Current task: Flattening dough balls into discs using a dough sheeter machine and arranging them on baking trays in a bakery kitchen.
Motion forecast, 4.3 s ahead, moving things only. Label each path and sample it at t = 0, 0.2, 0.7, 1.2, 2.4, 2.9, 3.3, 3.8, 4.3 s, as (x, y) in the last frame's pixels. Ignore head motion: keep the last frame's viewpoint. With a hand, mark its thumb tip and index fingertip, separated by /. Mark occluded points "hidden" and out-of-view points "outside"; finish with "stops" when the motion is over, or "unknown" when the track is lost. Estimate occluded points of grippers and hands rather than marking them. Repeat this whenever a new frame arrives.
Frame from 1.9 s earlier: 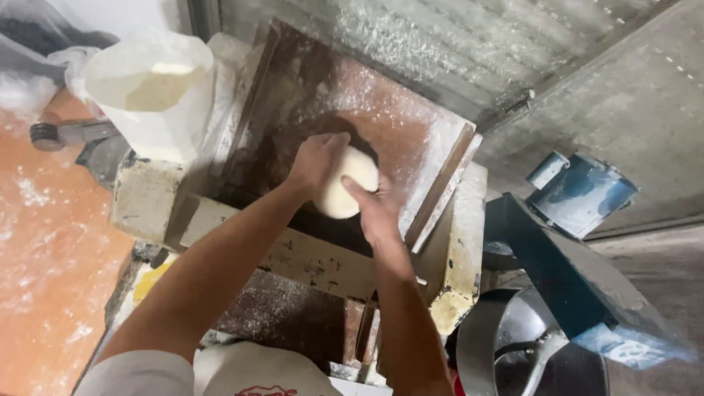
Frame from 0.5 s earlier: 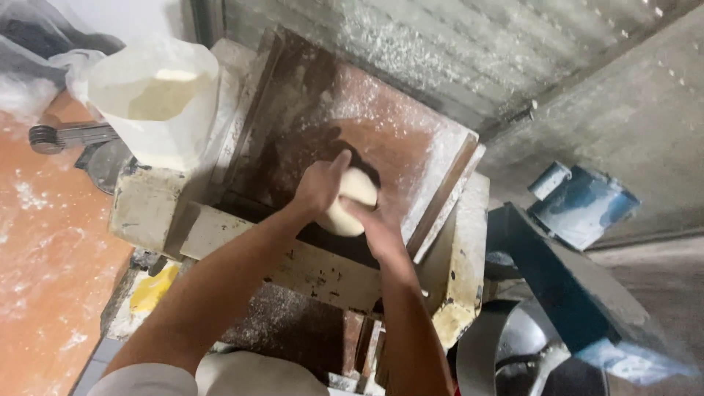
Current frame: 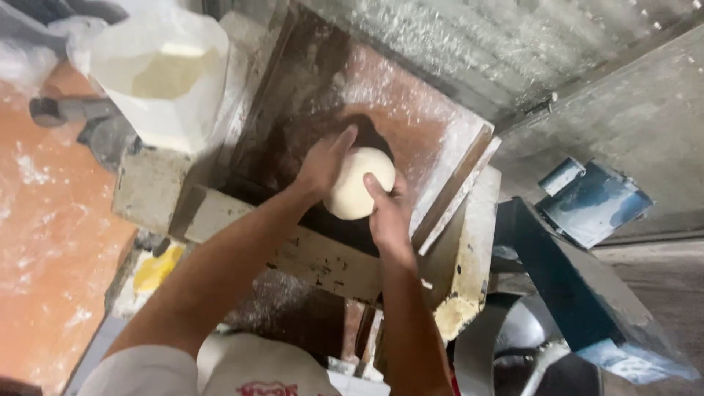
round piece of pale dough: (359, 184) (350, 189) (326, 189) (305, 193) (365, 131) (329, 171) (307, 261) (374, 153) (312, 150)
left hand: (352, 131)/(354, 158) (359, 135)/(356, 155) (296, 284)/(296, 287) (245, 207)/(278, 196) (256, 223)/(271, 226) (258, 201)/(291, 192) (252, 248)/(294, 240) (238, 241)/(254, 190) (248, 192)/(282, 188)
right hand: (360, 185)/(366, 172) (356, 181)/(362, 168) (348, 180)/(358, 161) (311, 284)/(308, 256) (386, 114)/(393, 87) (332, 260)/(330, 231) (345, 252)/(334, 229) (402, 130)/(407, 103) (333, 252)/(326, 218)

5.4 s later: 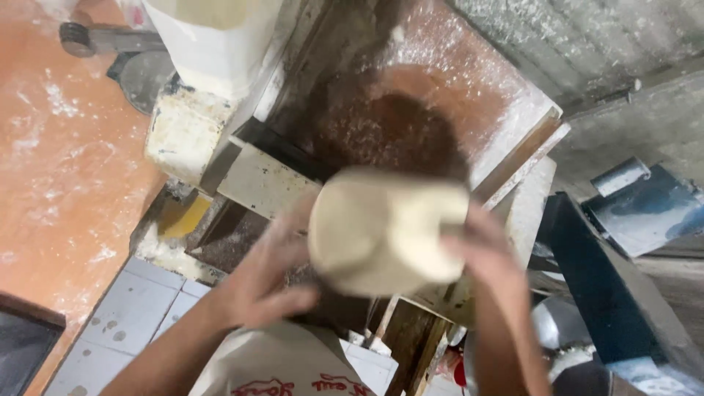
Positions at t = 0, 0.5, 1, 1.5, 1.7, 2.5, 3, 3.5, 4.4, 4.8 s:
round piece of pale dough: (385, 233) (390, 112) (344, 158) (316, 257) (241, 341) outside outside outside outside outside
left hand: (304, 295)/(337, 237) (311, 229)/(300, 214) (282, 193)/(313, 185) (223, 260)/(284, 240) outside/(187, 330) outside outside outside outside outside
right hand: (449, 230)/(433, 188) (428, 85)/(433, 52) (356, 264)/(348, 241) (359, 278)/(342, 244) (304, 356)/(277, 307) outside outside outside (11, 299)/outside (44, 61)/(69, 65)

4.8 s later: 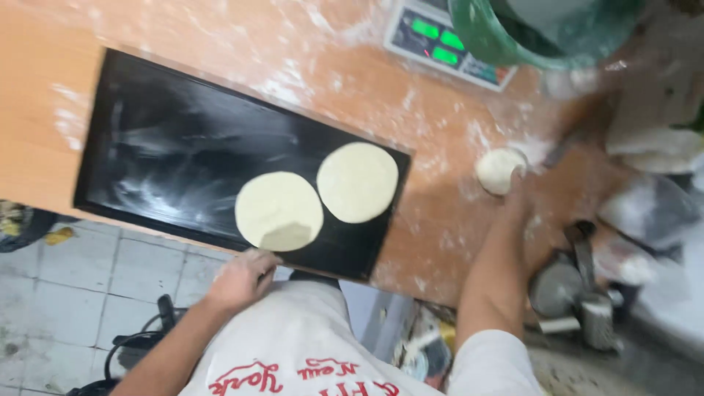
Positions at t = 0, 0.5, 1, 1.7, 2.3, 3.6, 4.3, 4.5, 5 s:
round piece of pale dough: (500, 171) (430, 188) (432, 321) outside outside outside outside outside outside
left hand: (269, 267)/(273, 256) (305, 242)/(310, 236) (450, 298)/(439, 290) outside outside outside outside outside outside
right hand: (514, 168)/(512, 174) (433, 196)/(448, 178) (430, 335)/(446, 323) outside outside outside outside outside outside

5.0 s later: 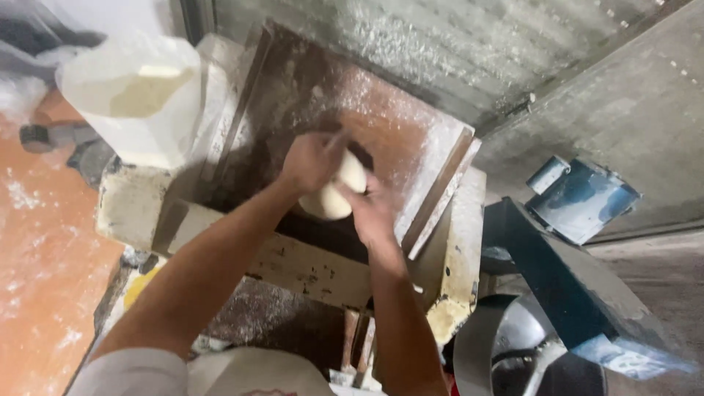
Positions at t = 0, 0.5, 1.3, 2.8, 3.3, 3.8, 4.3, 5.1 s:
round piece of pale dough: (334, 185) (336, 195) (338, 198) (335, 205) (337, 211) (328, 173) (279, 186) (264, 302)
left hand: (343, 141)/(331, 163) (336, 140)/(336, 167) (325, 150)/(327, 175) (330, 157)/(334, 181) (343, 153)/(337, 167) (339, 127)/(332, 134) (248, 237)/(279, 232) (224, 291)/(248, 280)
right hand: (338, 187)/(342, 176) (335, 189)/(346, 175) (339, 191)/(347, 181) (340, 201)/(342, 193) (335, 208)/(337, 191) (343, 168)/(351, 157) (312, 249)/(313, 240) (298, 291)/(292, 273)

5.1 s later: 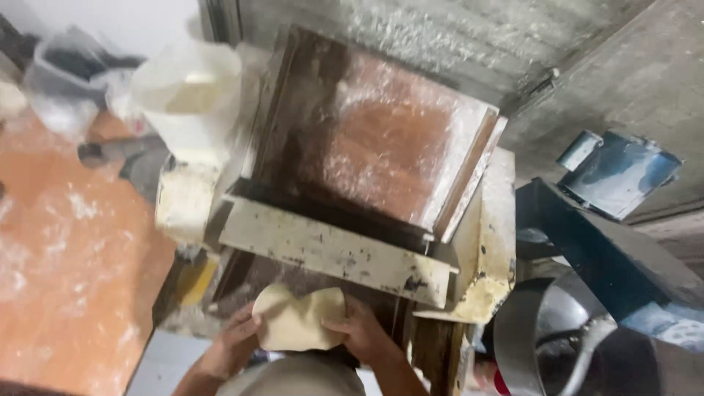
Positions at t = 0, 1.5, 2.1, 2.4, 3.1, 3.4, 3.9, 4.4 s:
round piece of pale dough: (299, 318) (306, 316) (358, 206) (352, 181) (312, 266) (301, 303) (365, 186) (336, 177)
left hand: (257, 302)/(278, 293) (285, 308)/(304, 303) (263, 272)/(275, 251) (255, 309)/(257, 297) (266, 261)/(281, 255) (241, 281)/(281, 281) (265, 242)/(276, 215) (291, 267)/(285, 246)
right hand: (328, 308)/(321, 289) (349, 311)/(339, 300) (396, 188)/(397, 172) (384, 160)/(390, 144) (326, 300)/(322, 289) (362, 295)/(334, 283) (403, 166)/(404, 146) (366, 174)/(374, 148)

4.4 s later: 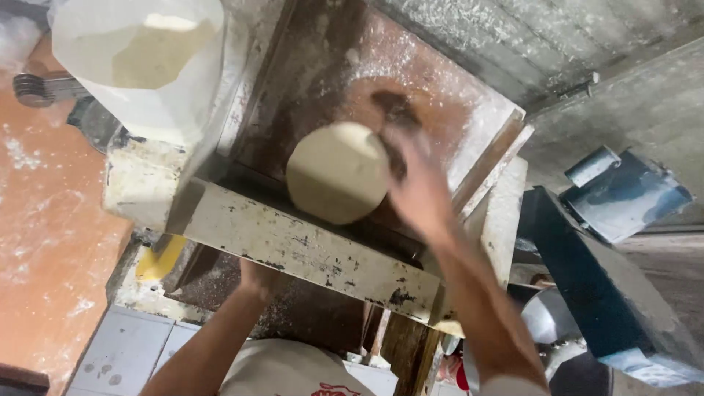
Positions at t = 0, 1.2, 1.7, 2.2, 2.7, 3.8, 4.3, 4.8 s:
round piece of pale dough: (338, 173) outside outside outside outside outside outside outside
black rectangular baking tray: (22, 382) (22, 382) (22, 382) (22, 382) (22, 382) (22, 382) (22, 382) outside
left hand: (287, 261)/(279, 237) outside outside outside outside outside outside outside
right hand: (373, 169)/(383, 138) outside outside outside outside outside outside outside

